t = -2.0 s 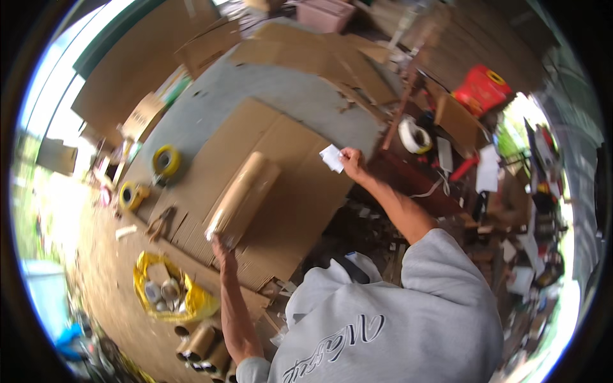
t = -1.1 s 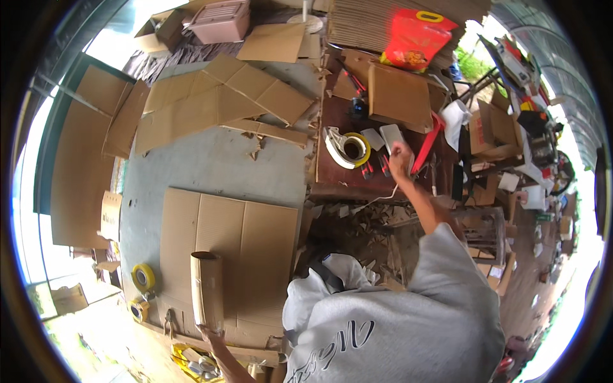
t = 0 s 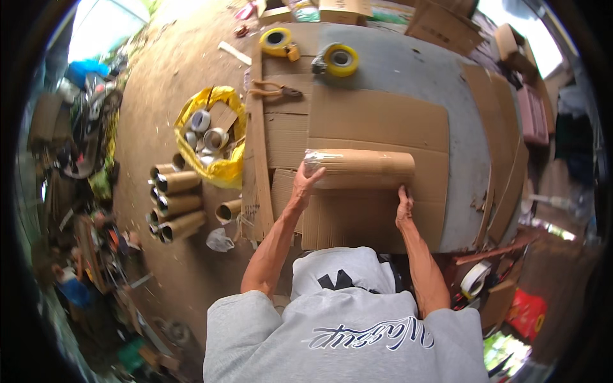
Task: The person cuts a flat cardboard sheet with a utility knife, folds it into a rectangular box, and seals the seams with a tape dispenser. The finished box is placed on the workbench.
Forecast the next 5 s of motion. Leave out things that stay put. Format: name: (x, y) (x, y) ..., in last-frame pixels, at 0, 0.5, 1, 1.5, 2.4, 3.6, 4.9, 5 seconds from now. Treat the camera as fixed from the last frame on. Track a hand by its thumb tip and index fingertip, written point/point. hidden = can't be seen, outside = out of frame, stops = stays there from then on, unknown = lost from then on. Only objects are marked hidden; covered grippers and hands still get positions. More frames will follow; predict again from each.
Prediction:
brown cardboard tube: (360, 169) (357, 165) (360, 166) (354, 159) (341, 144) (359, 157) (287, 114) (288, 114)
red and black utility knife: (461, 307) (461, 307) (461, 307) (461, 307) hidden (421, 184) (409, 165) (411, 167)
left hand: (324, 169)/(318, 158) (334, 174)/(308, 164) (326, 171)/(295, 163) (338, 170)/(339, 136) (327, 156)/(329, 120) (342, 174)/(345, 137) (300, 124)/(262, 104) (296, 124)/(260, 101)
right hand: (403, 187)/(405, 181) (413, 182)/(408, 181) (402, 183)/(403, 182) (394, 217)/(397, 211) (452, 300)/(457, 300) (411, 192)/(418, 181) (403, 180)/(408, 167) (403, 181)/(409, 167)

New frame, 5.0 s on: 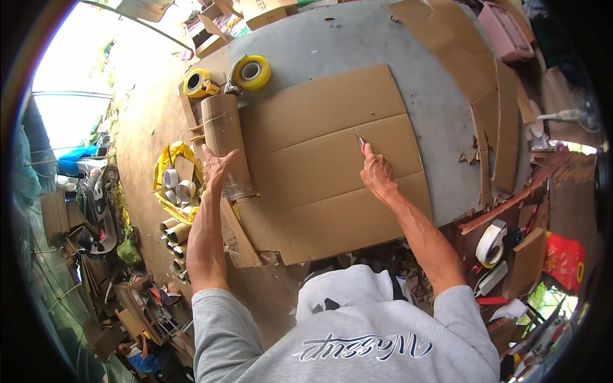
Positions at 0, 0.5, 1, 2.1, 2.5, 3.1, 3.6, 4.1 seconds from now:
red and black utility knife: (364, 147) (362, 150) (360, 130) (343, 87) (342, 86) (356, 87) (352, 90) (354, 94)
left hand: (236, 152)/(201, 145) (314, 153)/(307, 130) (315, 151)/(309, 130) (317, 151)/(310, 130) (318, 151)/(310, 130) (330, 132)/(321, 110) unknown
right hand: (367, 164)/(369, 146) (367, 169)/(370, 147) (365, 145)/(368, 123) (349, 97)/(347, 81) (348, 94)/(345, 83) (350, 87)/(353, 85) (348, 86)/(349, 86) (350, 91)/(351, 90)

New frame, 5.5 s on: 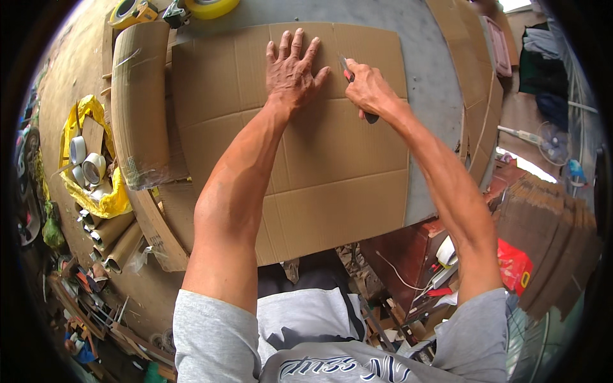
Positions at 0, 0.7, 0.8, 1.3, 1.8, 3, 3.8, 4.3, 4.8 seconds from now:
red and black utility knife: (353, 84) (355, 110) (356, 120) (359, 147) (361, 144) (359, 202) (360, 226) (356, 226) (365, 309)
right hand: (359, 86)/(351, 71) (362, 113)/(356, 104) (363, 123)/(357, 110) (366, 147)/(361, 136) (360, 144)/(360, 142) (369, 202)/(363, 182) (367, 233)/(363, 217) (359, 231)/(360, 227) (366, 313)/(366, 308)

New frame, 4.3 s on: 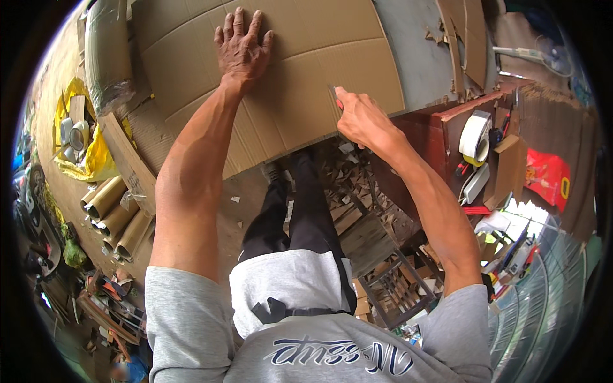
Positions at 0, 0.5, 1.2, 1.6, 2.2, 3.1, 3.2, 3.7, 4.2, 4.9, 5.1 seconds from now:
red and black utility knife: (342, 106) (389, 237) (395, 49) (239, 98) (385, 72) (261, 96) (250, 103) (386, 47) (391, 44) (383, 22) (292, 25)
creased cardboard sheet: (268, 46) (268, 46) (265, 37) (216, 51) (249, 47) (213, 49) (211, 55) (242, 35) (261, 48) (251, 39) (216, 35)
left hand: (270, 32)/(258, 11) (271, 33)/(261, 11) (256, 45)/(244, 24) (255, 52)/(242, 35) (255, 52)/(244, 27) unknown
right hand: (346, 110)/(347, 108) (391, 241)/(390, 236) (383, 63)/(392, 67) (277, 98)/(281, 90) (374, 84)/(383, 89) (295, 112)/(292, 110) (279, 115)/(278, 113) (378, 60)/(383, 55) (380, 51)/(387, 51) (366, 38)/(360, 40) (289, 43)/(283, 51)

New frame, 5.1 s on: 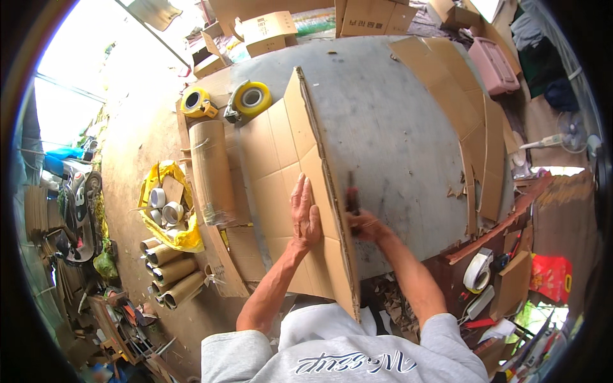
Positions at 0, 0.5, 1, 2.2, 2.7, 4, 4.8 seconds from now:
red and black utility knife: (351, 197) (412, 195) (471, 193) (553, 159) (531, 163) (513, 199) (491, 273)
creased cardboard sheet: (299, 191) (361, 191) (375, 191) (418, 221) (350, 223) (359, 209) (336, 200)
narrow cardboard strip: hidden hidden hidden (458, 187) (459, 179) (469, 120) (454, 135)
left hand: (319, 205)/(309, 181) (322, 180)/(310, 158) (368, 55)/(359, 52) (483, 139)/(482, 135) (384, 104)/(376, 84) (359, 76)/(345, 70) (304, 264)/(290, 260)
right hand: (348, 214)/(344, 216) (393, 221)/(390, 223) (454, 203)/(455, 202) (538, 160)/(534, 163) (526, 167)/(525, 168) (512, 183)/(508, 184) (483, 281)/(495, 276)

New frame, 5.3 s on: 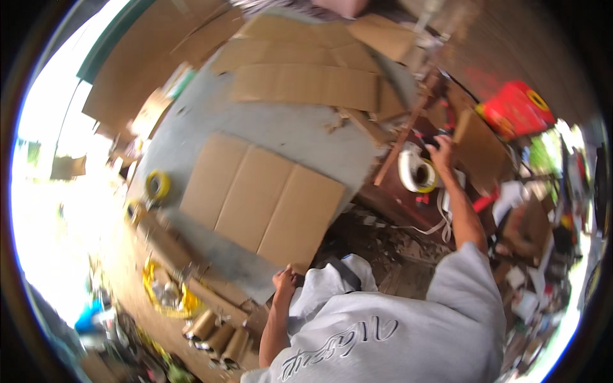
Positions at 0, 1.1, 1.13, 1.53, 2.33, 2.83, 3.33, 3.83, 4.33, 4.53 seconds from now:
brown cardboard tube: (168, 244) (169, 236) (174, 231) (229, 209) (229, 212) (229, 212) (239, 210) (246, 207) (245, 208) (254, 200)
creased cardboard sheet: (261, 203) (262, 206) (262, 207) (261, 215) (227, 202) (231, 213) (246, 213) (253, 206) (252, 207) (260, 200)
left hand: (287, 263)/(287, 268) (191, 268)/(166, 254) (197, 265)/(171, 245) (238, 236)/(220, 206) (203, 202)/(185, 187) (224, 242)/(195, 214) (234, 227)/(209, 220) (233, 221)/(215, 214) (231, 223)/(214, 217) (236, 220)/(222, 213)
right hand: (428, 147)/(434, 137) (311, 250)/(313, 254) (310, 251)/(312, 255) (306, 255)/(308, 258) (241, 228)/(250, 237) (235, 227)/(244, 235) (282, 161)/(290, 155) (290, 154)/(295, 150) (288, 152)/(294, 148) (301, 147)/(304, 143)

